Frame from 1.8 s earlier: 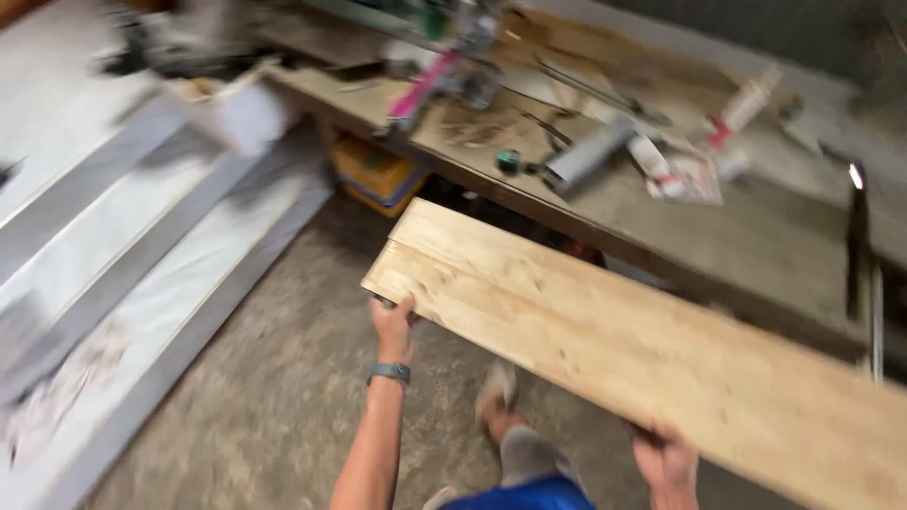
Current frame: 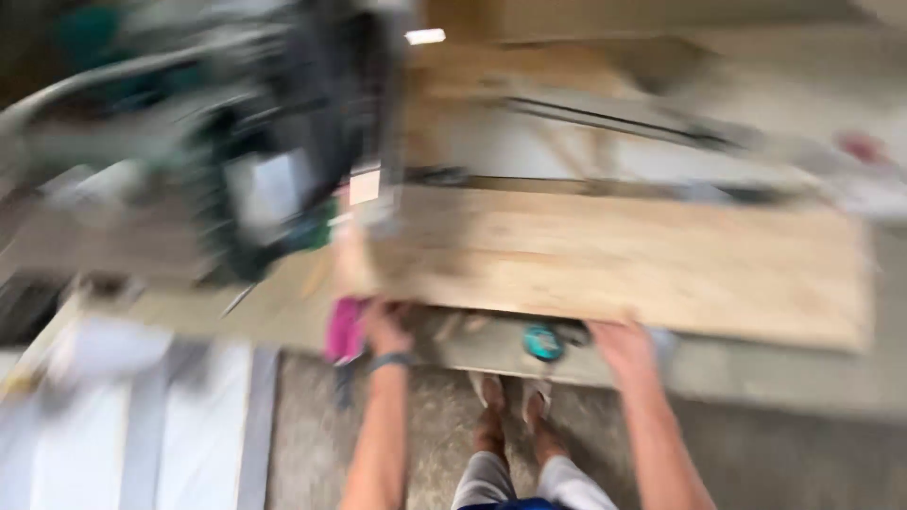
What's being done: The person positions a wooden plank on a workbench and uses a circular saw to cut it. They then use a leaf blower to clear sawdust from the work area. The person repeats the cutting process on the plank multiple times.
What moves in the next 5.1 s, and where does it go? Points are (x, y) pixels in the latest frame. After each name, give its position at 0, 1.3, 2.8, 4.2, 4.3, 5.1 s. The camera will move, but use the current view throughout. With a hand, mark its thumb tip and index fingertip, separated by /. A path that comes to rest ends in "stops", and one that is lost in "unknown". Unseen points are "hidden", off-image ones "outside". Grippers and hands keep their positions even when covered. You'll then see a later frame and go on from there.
light wooden plank: (609, 265) (588, 244) (585, 251) (597, 251) (595, 251) (581, 255)
left hand: (378, 295)/(380, 290) (374, 296)/(349, 272) stops
right hand: (627, 301)/(609, 294) (635, 282)/(622, 278) (637, 286)/(624, 287) (638, 285)/(626, 284) (637, 286)/(624, 286) (481, 295)/(454, 250)

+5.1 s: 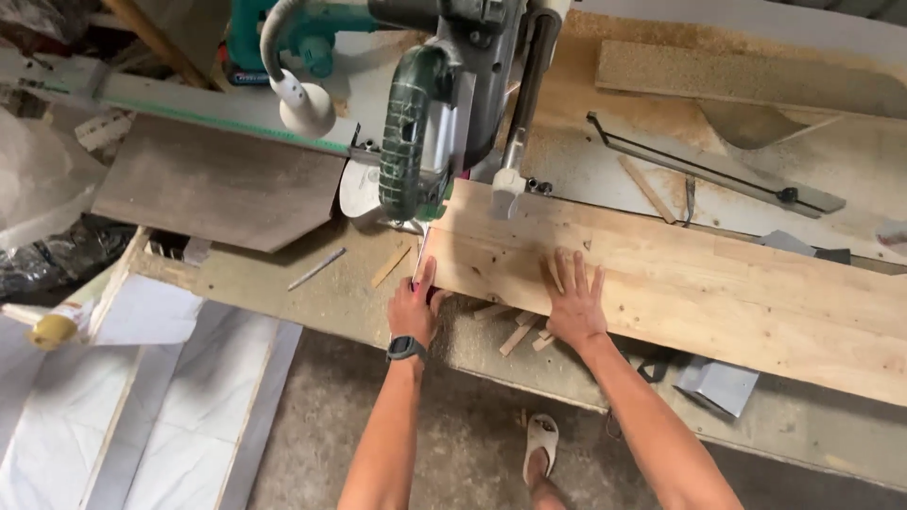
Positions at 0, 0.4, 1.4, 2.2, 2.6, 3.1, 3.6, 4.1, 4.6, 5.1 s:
light wooden plank: (680, 288) (665, 289) (663, 287) (678, 291) (677, 294) (659, 289) (667, 295) (663, 299) (655, 298) (650, 297)
miter saw with green handle: (446, 92) (446, 92) (446, 92) (446, 92) (446, 92) (446, 92) (450, 126) (423, 197) (415, 221) (415, 231)
left hand: (446, 292)/(432, 260) (394, 243)/(367, 210) (449, 299)/(432, 255) (467, 299)/(437, 257) (468, 299)/(436, 256) (432, 124)/(398, 63) (420, 202)/(417, 127) (397, 312)/(373, 256) (388, 345)/(362, 299) (390, 354)/(366, 315)

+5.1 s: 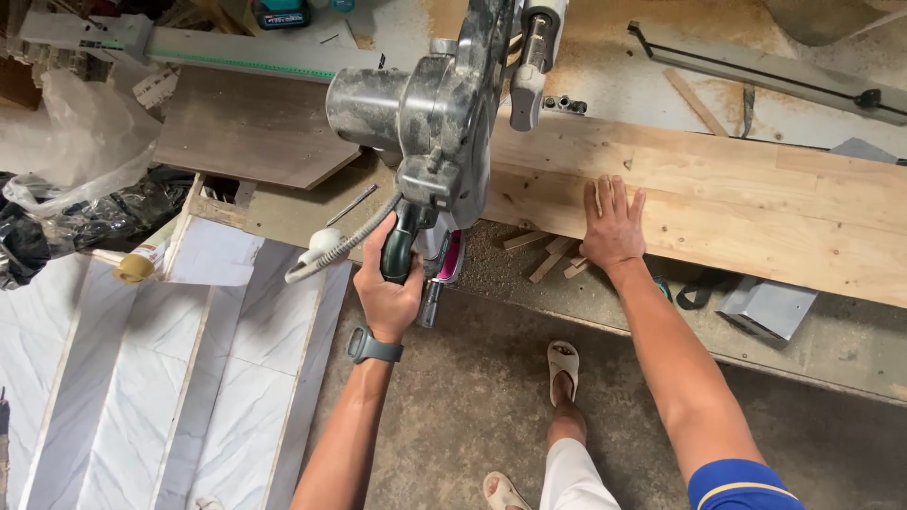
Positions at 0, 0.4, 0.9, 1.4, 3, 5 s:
light wooden plank: (694, 205) (703, 200) (699, 202) (706, 201) (714, 199) (725, 224)
miter saw with green handle: (439, 142) (441, 144) (447, 134) (456, 90) outside (517, 13)
left hand: (418, 255)/(391, 213) (422, 267)/(395, 236) (427, 249)/(404, 221) (434, 213)/(412, 178) (446, 127)/(427, 54) (456, 150)/(458, 147)
right hand: (592, 228)/(586, 184) (593, 232)/(587, 184) (591, 234)/(588, 184) (592, 227)/(587, 183) (593, 234)/(586, 180) (754, 304)/(750, 290)

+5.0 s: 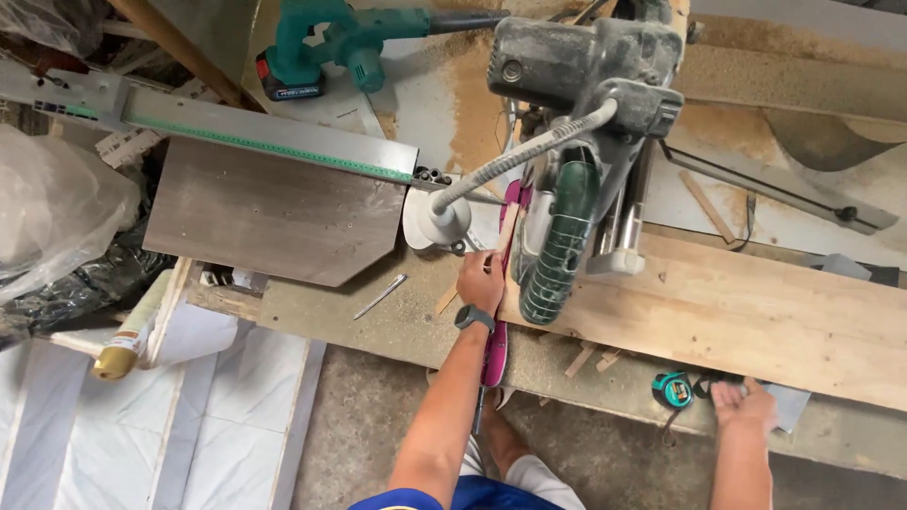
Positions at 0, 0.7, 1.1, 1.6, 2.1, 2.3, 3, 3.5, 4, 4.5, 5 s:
light wooden plank: (723, 315) (703, 314) (649, 372) (426, 343) (392, 286) (380, 276) (382, 253) (348, 236) (361, 271) (344, 262) (356, 257)
teal cordless leaf blower: (351, 40) (351, 40) (351, 40) (351, 40) (351, 40) (351, 40) (351, 40) (351, 40) (351, 40) (351, 27) (131, 153)
thin wood offcut strip: (506, 232) (423, 304) hidden hidden hidden hidden hidden hidden hidden hidden hidden
left hand: (495, 257)/(495, 252) (498, 296)/(494, 297) (405, 362)/(402, 357) (166, 330)/(165, 309) (113, 249)/(116, 253) (125, 242)/(126, 235) (163, 236)/(147, 213) (129, 204)/(138, 214) (148, 211)/(119, 205) (331, 23)/(322, 12) (35, 140)/(20, 137)
right hand: (753, 395)/(745, 375) (744, 338)/(739, 336) (681, 413)/(687, 411) (498, 416)/(507, 390) (433, 352)/(441, 333) (430, 345)/(448, 324) (472, 316)/(463, 307) (477, 316)/(473, 308) (460, 338)/(458, 333) (448, 328)/(437, 330) (440, 326)/(437, 326)

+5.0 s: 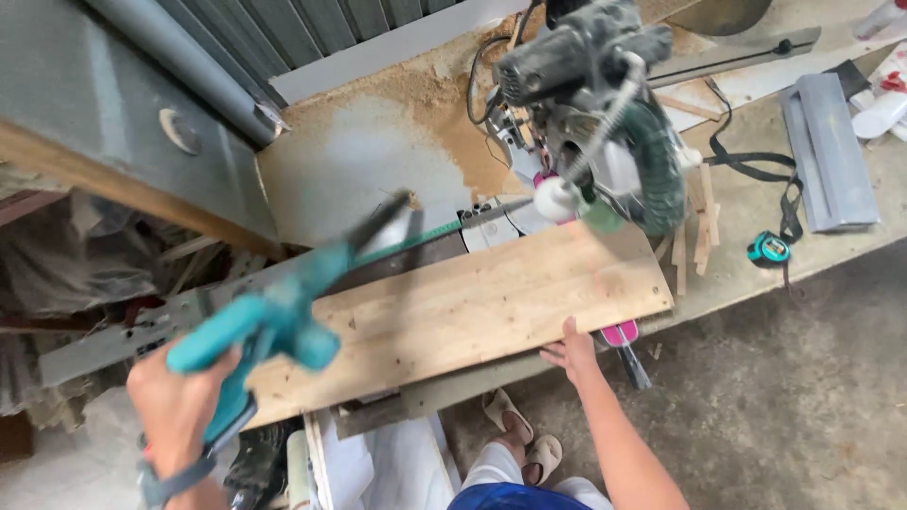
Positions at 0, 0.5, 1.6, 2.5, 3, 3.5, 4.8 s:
light wooden plank: (461, 312) (468, 313) (472, 313) (439, 319) (444, 305) (468, 296) (432, 300)
teal cordless leaf blower: (283, 323) (320, 383) (345, 310) (362, 147) (367, 159) (363, 167) (363, 167)
left hand: (233, 346)/(219, 352) (279, 413)/(268, 403) (305, 331)/(296, 317) (344, 159)/(336, 153) (348, 170)/(325, 153) (268, 388)/(227, 428) (260, 399)/(264, 404)
right hand: (566, 319)/(558, 324) (568, 320)/(568, 326) (566, 318)/(569, 328) (532, 321)/(534, 330) (523, 305)/(513, 313) (542, 311)/(535, 312) (568, 283)/(564, 285)

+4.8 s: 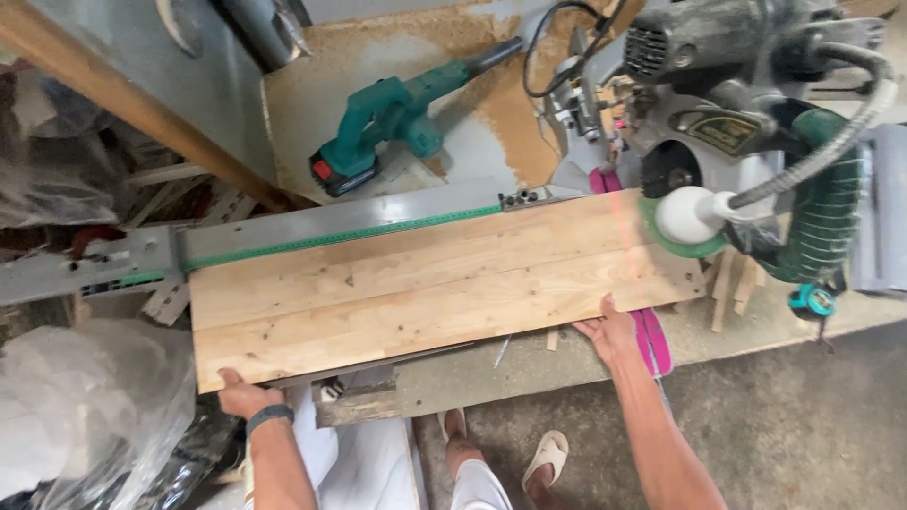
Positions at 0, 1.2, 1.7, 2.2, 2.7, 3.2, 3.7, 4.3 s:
miter saw with green handle: (744, 113) (744, 113) (744, 113) (728, 106) (725, 123) (754, 204) (755, 234) (745, 262)
left hand: (224, 366)/(227, 369) (544, 338)/(546, 281) (521, 311)/(546, 262) (568, 286)/(581, 257) (561, 307)/(578, 255) (494, 331)/(494, 274) (487, 329)/(497, 277) (487, 323)/(491, 272)
right hand: (603, 296)/(593, 296) (604, 296)/(591, 304) (774, 296)/(757, 299) (837, 193)/(856, 102) (836, 250)/(831, 156) (852, 353)/(857, 269) (821, 383)/(873, 320) (795, 397)/(856, 356)

